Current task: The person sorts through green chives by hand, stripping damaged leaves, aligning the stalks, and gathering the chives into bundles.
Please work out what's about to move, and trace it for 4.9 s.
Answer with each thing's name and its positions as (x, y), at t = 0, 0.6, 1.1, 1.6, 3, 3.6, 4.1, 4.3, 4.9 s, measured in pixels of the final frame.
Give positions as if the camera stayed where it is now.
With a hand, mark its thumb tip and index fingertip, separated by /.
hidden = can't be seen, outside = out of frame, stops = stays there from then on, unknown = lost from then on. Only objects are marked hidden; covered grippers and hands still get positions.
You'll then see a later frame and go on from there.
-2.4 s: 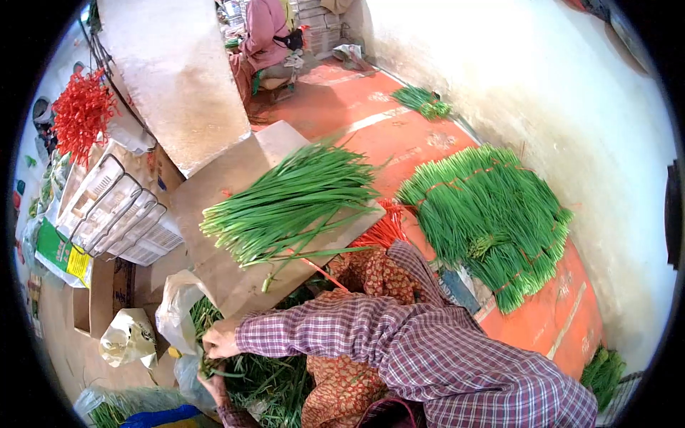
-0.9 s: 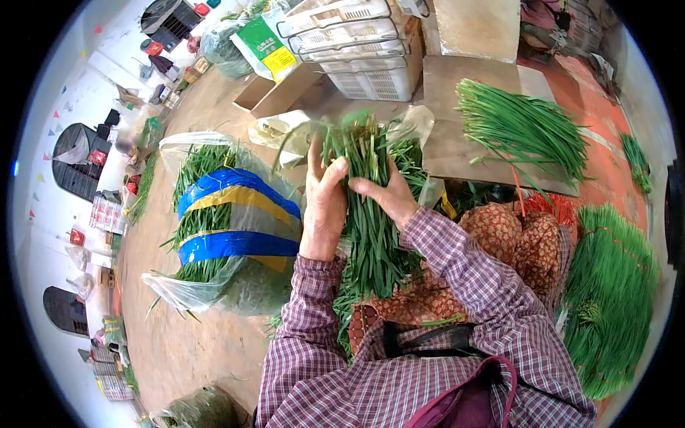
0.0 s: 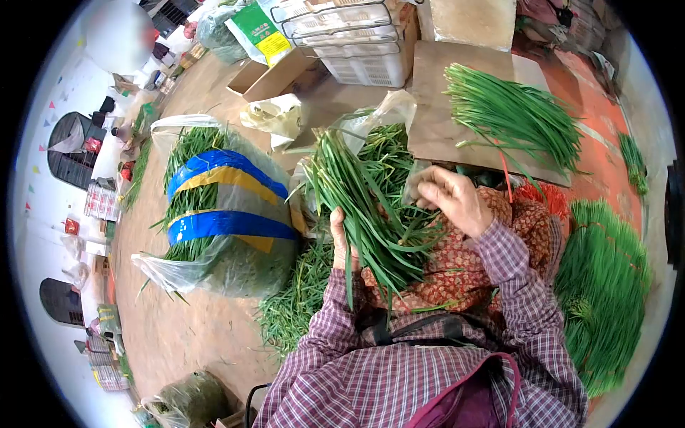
loose bunch of green chives: (359, 209) (326, 209) (319, 199) (299, 185) (287, 212) (310, 218) (313, 233) (316, 238) (309, 234)
aligned bundle of green chives: hidden hidden hidden hidden hidden hidden (390, 182) (364, 190) (432, 133)
left hand: (341, 210)/(364, 193) (309, 205)/(336, 192) (312, 200)/(324, 186) (331, 216)/(334, 191) (312, 243)/(299, 223) (331, 251)/(318, 226) (313, 283)/(332, 262) (315, 282)/(338, 267) (309, 271)/(330, 259)
right hand: (420, 187)/(411, 182) (410, 229)/(404, 221) (346, 241)/(367, 165) (345, 233)/(343, 186) (416, 175)/(415, 149) (386, 136)/(383, 130) (362, 215)/(340, 144) (344, 225)/(324, 184) (404, 138)/(404, 133)

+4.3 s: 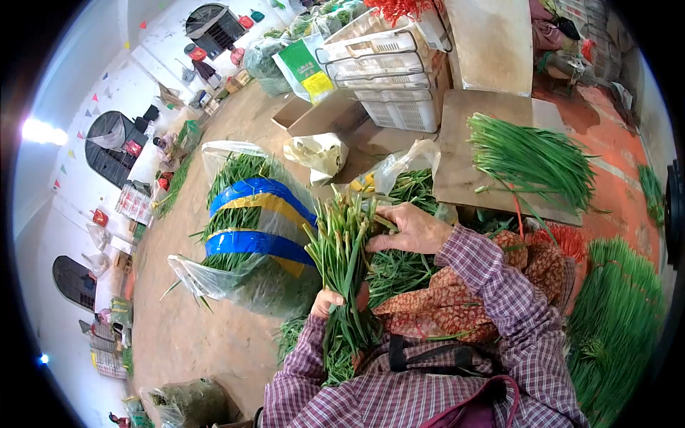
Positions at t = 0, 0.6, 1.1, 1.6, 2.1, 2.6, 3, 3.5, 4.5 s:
loose bunch of green chives: (345, 262) (339, 259) (345, 255) (350, 258) (343, 271) (341, 265) (343, 259) (348, 248) (348, 255)
aligned bundle of green chives: (387, 225) (446, 180) (386, 230) (388, 224) (427, 197) (420, 191) (481, 176) (389, 220) (444, 187)
left hand: (339, 301)/(361, 291) (335, 290)/(354, 283) (343, 292)/(368, 287) (347, 294)/(376, 286) (344, 306)/(354, 304) (338, 303)/(355, 291) (350, 288)/(361, 276) (366, 281)/(363, 260) (362, 290)/(359, 267)
right hand: (369, 251)/(356, 217) (423, 184)/(424, 179) (364, 241)/(377, 213) (375, 225)/(385, 214) (435, 180)/(446, 170) (431, 187)/(425, 193) (492, 128)/(476, 133) (362, 230)/(375, 210) (430, 185)/(436, 172)

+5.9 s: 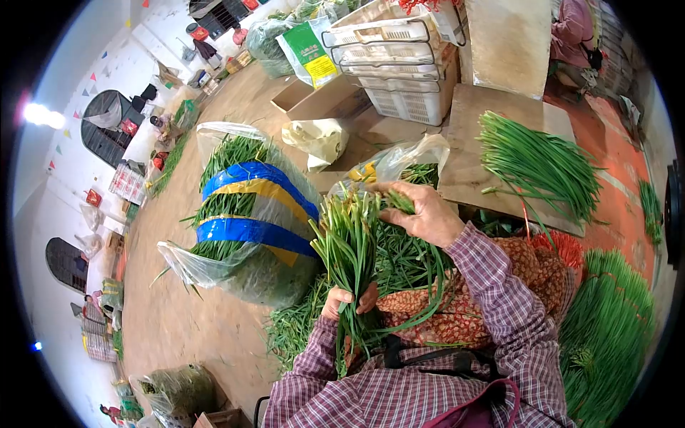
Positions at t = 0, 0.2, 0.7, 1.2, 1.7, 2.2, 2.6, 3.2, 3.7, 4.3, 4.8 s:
loose bunch of green chives: (350, 257) (347, 258) (352, 253) (346, 244) (344, 246) (360, 248) (345, 251) (340, 244) (341, 244) (337, 243) (331, 244)
aligned bundle of green chives: (420, 230) (428, 229) (429, 227) (469, 204) (420, 228) (397, 214) (399, 235) (404, 245) (425, 226) (406, 250) (413, 238)
left hand: (349, 296)/(371, 276) (346, 297)/(367, 278) (355, 295)/(371, 281) (351, 287)/(366, 273) (361, 286)/(364, 266) (391, 284)/(377, 249) (360, 272)/(370, 263) (368, 267)/(361, 253) (356, 270)/(355, 249) (357, 264)/(353, 250) (353, 266)/(348, 251)
right hand: (379, 217)/(375, 189) (391, 191)/(392, 177) (384, 203)/(394, 188) (453, 138)/(458, 154) (392, 217)/(393, 188) (372, 213)/(380, 192) (405, 187)/(405, 188) (360, 223)/(372, 208) (399, 186)/(403, 180) (372, 234)/(380, 222) (378, 216)/(384, 204)

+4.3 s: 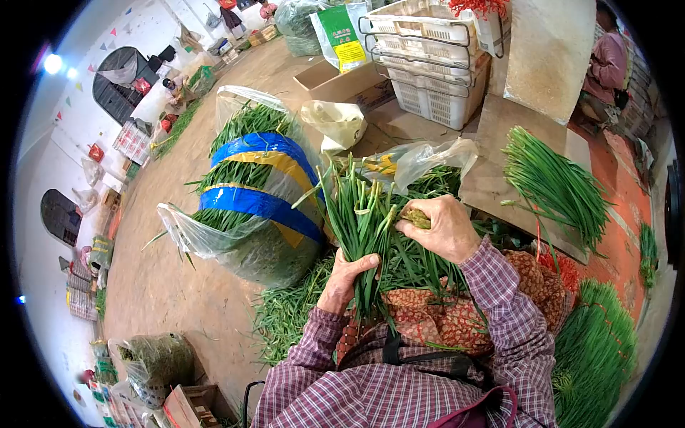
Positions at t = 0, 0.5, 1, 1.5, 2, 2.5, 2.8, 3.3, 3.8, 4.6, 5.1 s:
loose bunch of green chives: (360, 230) (352, 230) (352, 224) (355, 224) (362, 227) (352, 224) (357, 225) (343, 234) (348, 233) (359, 233) (343, 223)
aligned bundle of green chives: (431, 248) (443, 237) (428, 237) (438, 235) (421, 243) (413, 244) (413, 239) (436, 236) (428, 250) (415, 249) (439, 236)
left hand: (378, 255)/(374, 240) (373, 257)/(368, 240) (367, 243)/(365, 230) (374, 246)/(370, 237) (376, 250)/(378, 230) (379, 247)/(371, 233) (379, 249)/(372, 235) (350, 252)/(355, 241) (358, 254)/(359, 241) (381, 259)/(382, 241) (350, 240)/(366, 235)
right hand: (401, 226)/(409, 215) (411, 209)/(418, 198) (427, 193)/(428, 194) (413, 192)/(413, 180) (391, 207)/(397, 197) (383, 218)/(390, 201) (390, 215)/(401, 204) (411, 197)/(416, 186) (403, 213)/(406, 205) (393, 217)/(394, 208) (455, 186)/(451, 179)

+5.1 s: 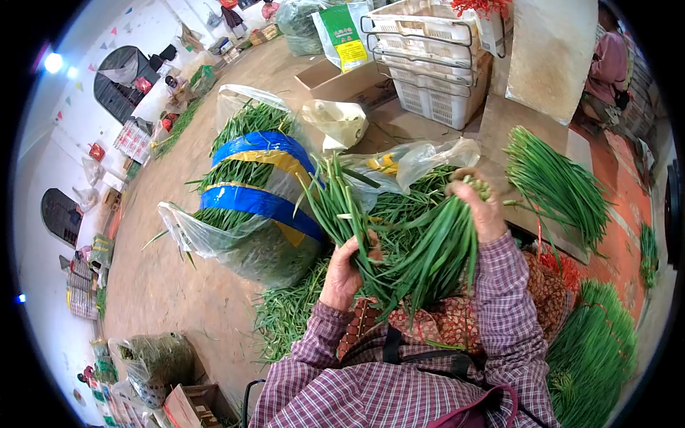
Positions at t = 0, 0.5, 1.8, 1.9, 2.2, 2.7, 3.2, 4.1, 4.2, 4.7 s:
loose bunch of green chives: (346, 223) (357, 218) (363, 237) (370, 238) (375, 236) (310, 227) (376, 210) (355, 216) (334, 228) (349, 227)
aligned bundle of green chives: (442, 235) (438, 247) (465, 227) (457, 227) (455, 225) (508, 202) (438, 240) (435, 244) (452, 233) (425, 252)
left hand: (353, 239)/(369, 234) (379, 236)/(373, 223) (373, 259)/(372, 241) (380, 265)/(376, 246) (386, 266)/(386, 245) (322, 243)/(326, 241) (395, 227)/(390, 219) (370, 236)/(369, 230) (351, 242)/(352, 238) (358, 244)/(372, 245)
right hand: (457, 185)/(454, 178) (411, 208)/(413, 194) (438, 185)/(439, 167) (420, 188)/(420, 170) (423, 185)/(424, 174) (497, 137)/(496, 139) (411, 192)/(418, 183) (415, 199)/(422, 190) (433, 183)/(441, 174) (395, 225)/(397, 208)

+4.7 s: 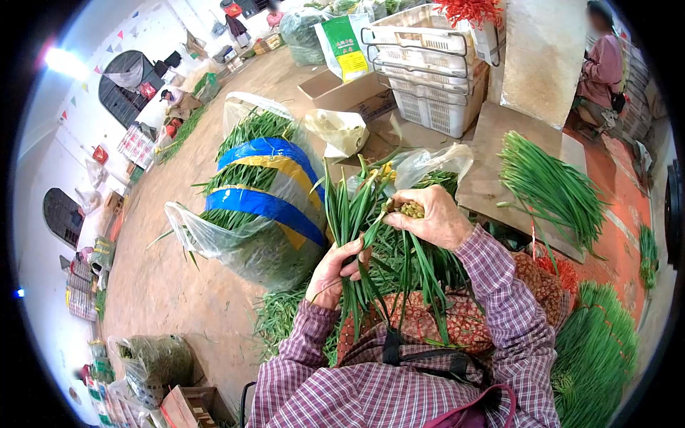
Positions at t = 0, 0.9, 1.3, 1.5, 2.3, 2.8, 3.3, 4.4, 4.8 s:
loose bunch of green chives: (348, 225) (337, 229) (332, 231) (343, 226) (352, 226) (366, 228) (362, 226) (341, 199) (378, 199)
aligned bundle of green chives: (417, 246) (412, 246) (444, 224) (432, 242) (432, 237) (427, 235) (425, 241) (440, 244) (434, 249)
right hand: (389, 221)/(391, 206) (395, 204)/(404, 202) (430, 178)/(438, 167) (411, 205)/(415, 187) (435, 189)/(431, 189) (404, 192)/(406, 185) (404, 199)/(407, 198) (421, 208)/(426, 204) (412, 212)/(420, 204)

